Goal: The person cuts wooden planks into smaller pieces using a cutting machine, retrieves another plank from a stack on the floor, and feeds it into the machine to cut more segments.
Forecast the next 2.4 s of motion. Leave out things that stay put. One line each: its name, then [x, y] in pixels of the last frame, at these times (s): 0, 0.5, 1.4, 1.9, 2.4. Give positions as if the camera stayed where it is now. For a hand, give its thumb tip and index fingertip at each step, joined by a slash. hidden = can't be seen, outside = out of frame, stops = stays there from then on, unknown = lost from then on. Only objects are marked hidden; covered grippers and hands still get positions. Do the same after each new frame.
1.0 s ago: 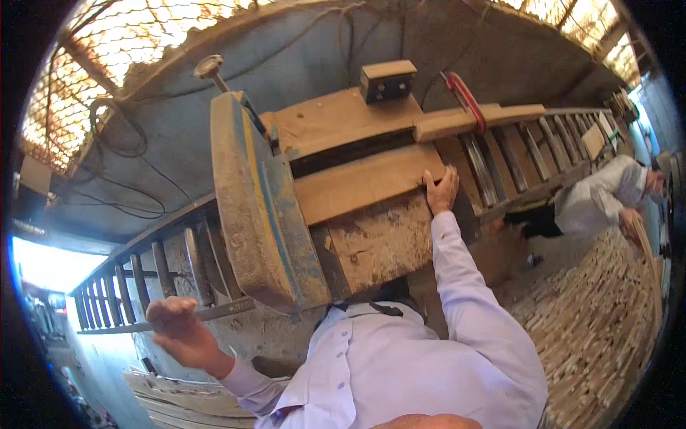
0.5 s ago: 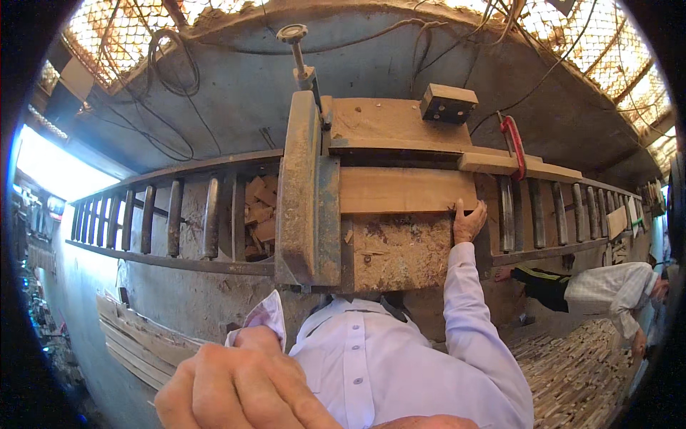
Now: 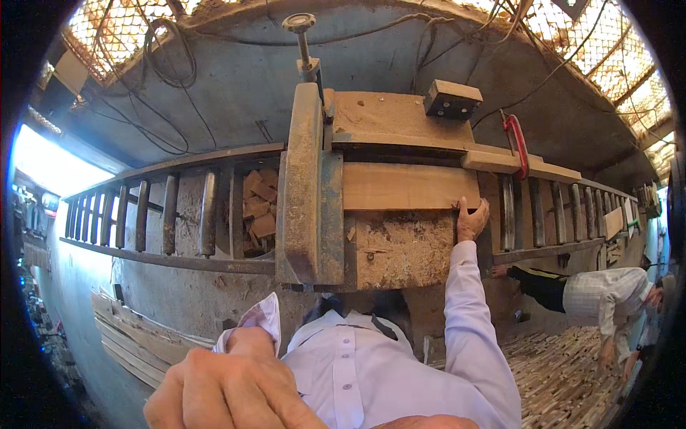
short wooden plank: [411, 187] [409, 184] [393, 183] [404, 186] [481, 218]
right hand: [463, 198]/[482, 198] [461, 196]/[479, 195] [432, 209]/[438, 205] [385, 202]/[382, 199] [497, 243]/[503, 238]

